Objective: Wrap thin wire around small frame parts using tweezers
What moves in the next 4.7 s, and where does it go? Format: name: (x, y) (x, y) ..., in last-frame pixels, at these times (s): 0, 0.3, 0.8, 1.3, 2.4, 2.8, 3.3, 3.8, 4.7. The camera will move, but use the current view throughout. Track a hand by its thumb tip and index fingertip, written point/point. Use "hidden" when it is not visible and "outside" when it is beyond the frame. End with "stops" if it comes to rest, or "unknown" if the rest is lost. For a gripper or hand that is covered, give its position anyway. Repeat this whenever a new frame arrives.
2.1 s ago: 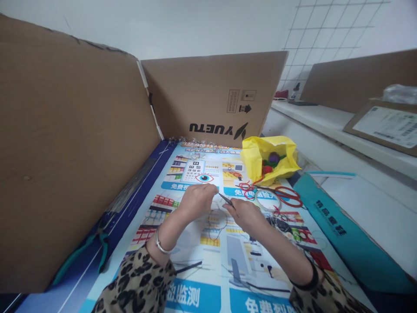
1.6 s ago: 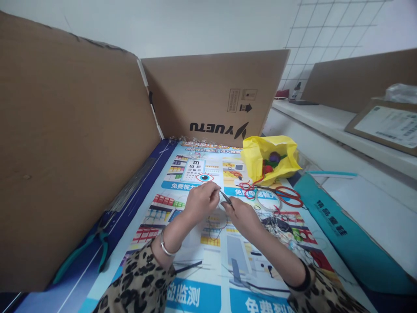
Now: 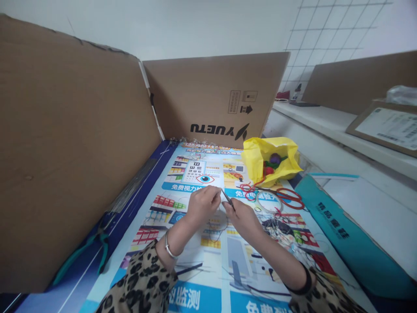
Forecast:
small dark-tipped pliers (tweezers): (230, 202) (230, 202) (231, 203) (229, 207) (235, 206) (236, 204) (240, 198) (240, 198) (227, 207)
thin silver wire frame piece: (221, 190) (221, 191) (220, 191) (218, 199) (224, 203) (224, 204) (226, 204) (227, 202) (216, 205)
left hand: (215, 195)/(220, 196) (215, 195)/(219, 195) (214, 195)/(219, 195) (209, 199)/(214, 202) (218, 205)/(218, 206) (219, 204)/(220, 208) (224, 204)/(225, 206) (222, 207)/(224, 209) (212, 204)/(211, 204)
right hand: (225, 202)/(228, 210) (225, 202)/(228, 210) (226, 204)/(230, 210) (227, 211)/(234, 215) (225, 207)/(226, 204) (227, 204)/(227, 206) (231, 200)/(230, 205) (230, 201)/(229, 204) (226, 206)/(221, 206)

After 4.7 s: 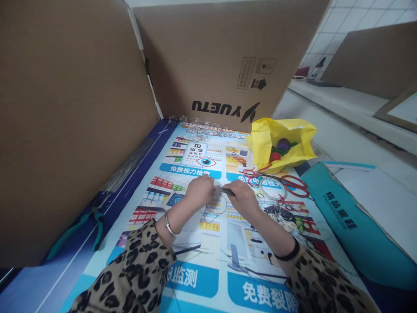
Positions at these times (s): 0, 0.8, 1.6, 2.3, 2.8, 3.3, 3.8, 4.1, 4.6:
small dark-tipped pliers (tweezers): (229, 191) (242, 184) (247, 180) (243, 186) (233, 194) (244, 185) (232, 192) stops
thin silver wire frame piece: (217, 189) (224, 184) (229, 186) (228, 189) (223, 192) (225, 182) (223, 190) stops
left hand: (212, 188)/(211, 188) (218, 184)/(217, 183) (227, 189)/(228, 192) (224, 193)/(224, 197) (221, 188)/(218, 195) (219, 182)/(223, 178) (218, 191)/(220, 196) (215, 191)/(221, 193) (216, 195)/(219, 198)
right hand: (227, 191)/(222, 190) (233, 183)/(231, 184) (236, 181)/(235, 184) (235, 184)/(232, 185) (232, 192)/(225, 190) (237, 183)/(234, 180) (230, 191)/(225, 190) stops

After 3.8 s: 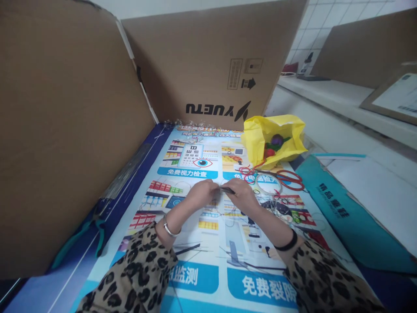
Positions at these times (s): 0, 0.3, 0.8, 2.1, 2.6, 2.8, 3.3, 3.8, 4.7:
small dark-tipped pliers (tweezers): (229, 190) (227, 193) (227, 193) (232, 188) (242, 180) (229, 183) stops
thin silver wire frame piece: (220, 189) (218, 189) (219, 190) (221, 186) (219, 181) (215, 177) (214, 172) (216, 179) (218, 179)
left hand: (215, 191)/(217, 196) (212, 191)/(218, 192) (214, 194)/(217, 198) (226, 191)/(221, 190) (216, 175)/(213, 177) (215, 171)/(212, 173) (213, 169)/(210, 173) (219, 173)/(213, 178) (219, 178)/(215, 181)
right hand: (226, 189)/(221, 189) (228, 190)/(221, 190) (226, 191)/(219, 191) (228, 187)/(224, 184) (232, 180)/(229, 184) (226, 185)/(222, 195) (225, 188)/(234, 187) (229, 188)/(237, 184) (227, 190)/(237, 189)

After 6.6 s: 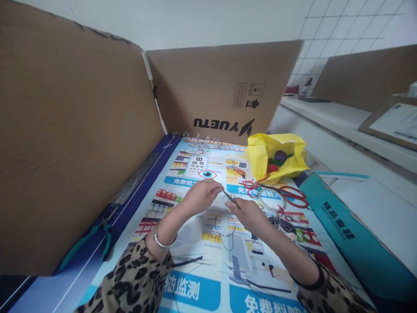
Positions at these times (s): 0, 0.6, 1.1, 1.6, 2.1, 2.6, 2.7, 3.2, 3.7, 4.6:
small dark-tipped pliers (tweezers): (232, 200) (229, 209) (235, 199) (230, 212) (236, 207) (229, 200) (229, 200) (229, 199) (230, 203) (238, 199)
thin silver wire frame piece: (222, 190) (220, 199) (216, 192) (222, 206) (225, 197) (222, 187) (222, 187) (223, 189) (222, 192) (221, 192)
left hand: (221, 189)/(225, 193) (211, 194)/(220, 198) (212, 191)/(214, 197) (219, 202)/(220, 210) (226, 190)/(225, 193) (220, 182)/(220, 185) (220, 183)/(220, 185) (224, 187)/(223, 189) (223, 189)/(219, 190) (221, 188)/(216, 188)
right hand: (227, 202)/(234, 213) (224, 220)/(234, 222) (231, 202)/(240, 203) (232, 209)/(226, 208) (231, 205)/(230, 207) (225, 202)/(226, 216) (225, 201)/(226, 215) (225, 202)/(228, 216) (225, 207)/(231, 220) (236, 201)/(246, 202)

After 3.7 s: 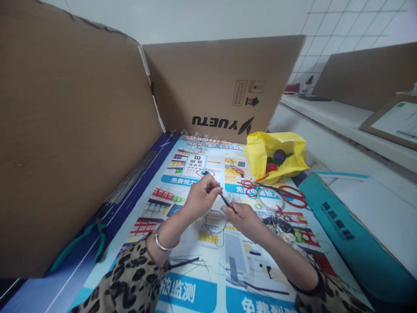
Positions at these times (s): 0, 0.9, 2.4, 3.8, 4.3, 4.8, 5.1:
small dark-tipped pliers (tweezers): (227, 203) (236, 199) (234, 207) (231, 217) (234, 210) stops
thin silver wire frame piece: (220, 191) (219, 192) (219, 204) (221, 213) (225, 208) (225, 204) (225, 204)
left hand: (220, 188)/(216, 190) (219, 187)/(213, 188) (219, 201)/(215, 206) (221, 215)/(214, 217) (228, 205)/(222, 210) (229, 200)/(222, 203) (230, 201)/(224, 204)
right hand: (223, 207)/(229, 220) (234, 201)/(244, 202) (239, 203)/(242, 205) (237, 208)/(241, 215) (238, 203)/(244, 210) (241, 201)/(248, 207) (240, 200)/(245, 206)

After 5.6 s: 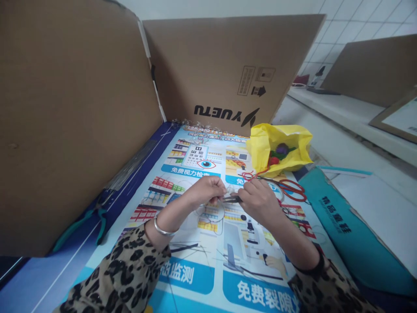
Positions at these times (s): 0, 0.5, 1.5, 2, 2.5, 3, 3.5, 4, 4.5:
left hand: (228, 192)/(224, 193) (228, 189)/(223, 192) (225, 198)/(224, 197) (225, 199)/(223, 198) (227, 198)/(225, 197) (229, 198)/(231, 194) stops

